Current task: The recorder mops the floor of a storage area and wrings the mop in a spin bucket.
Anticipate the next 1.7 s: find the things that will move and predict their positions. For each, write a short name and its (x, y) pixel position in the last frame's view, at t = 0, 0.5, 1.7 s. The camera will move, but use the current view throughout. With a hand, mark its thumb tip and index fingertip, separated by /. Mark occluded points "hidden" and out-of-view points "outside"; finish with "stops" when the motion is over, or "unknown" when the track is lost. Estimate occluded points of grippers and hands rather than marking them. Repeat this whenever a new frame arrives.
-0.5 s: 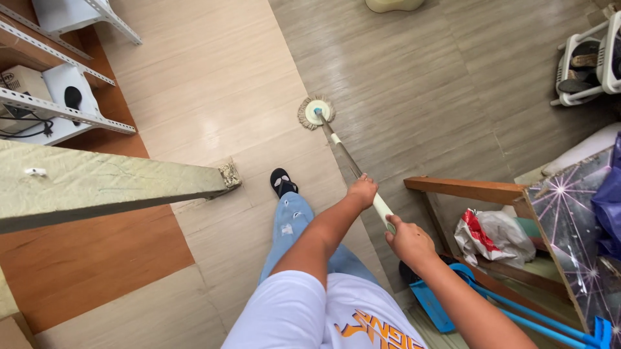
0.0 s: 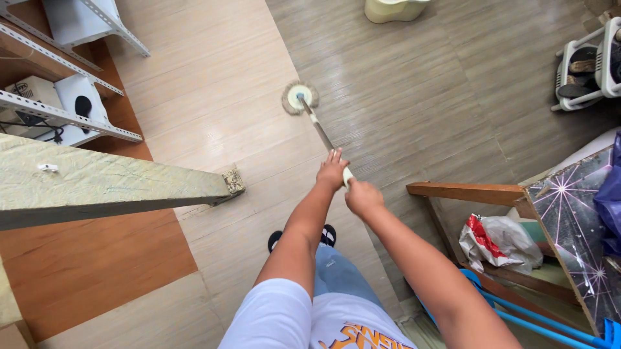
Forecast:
spin mop with round head: (323, 136) (313, 154) (237, 196)
left hand: (344, 174)/(348, 162) (335, 201)/(339, 190) (268, 236)/(269, 224)
right hand: (349, 193)/(349, 183) (339, 217)/(337, 210) (264, 257)/(263, 251)

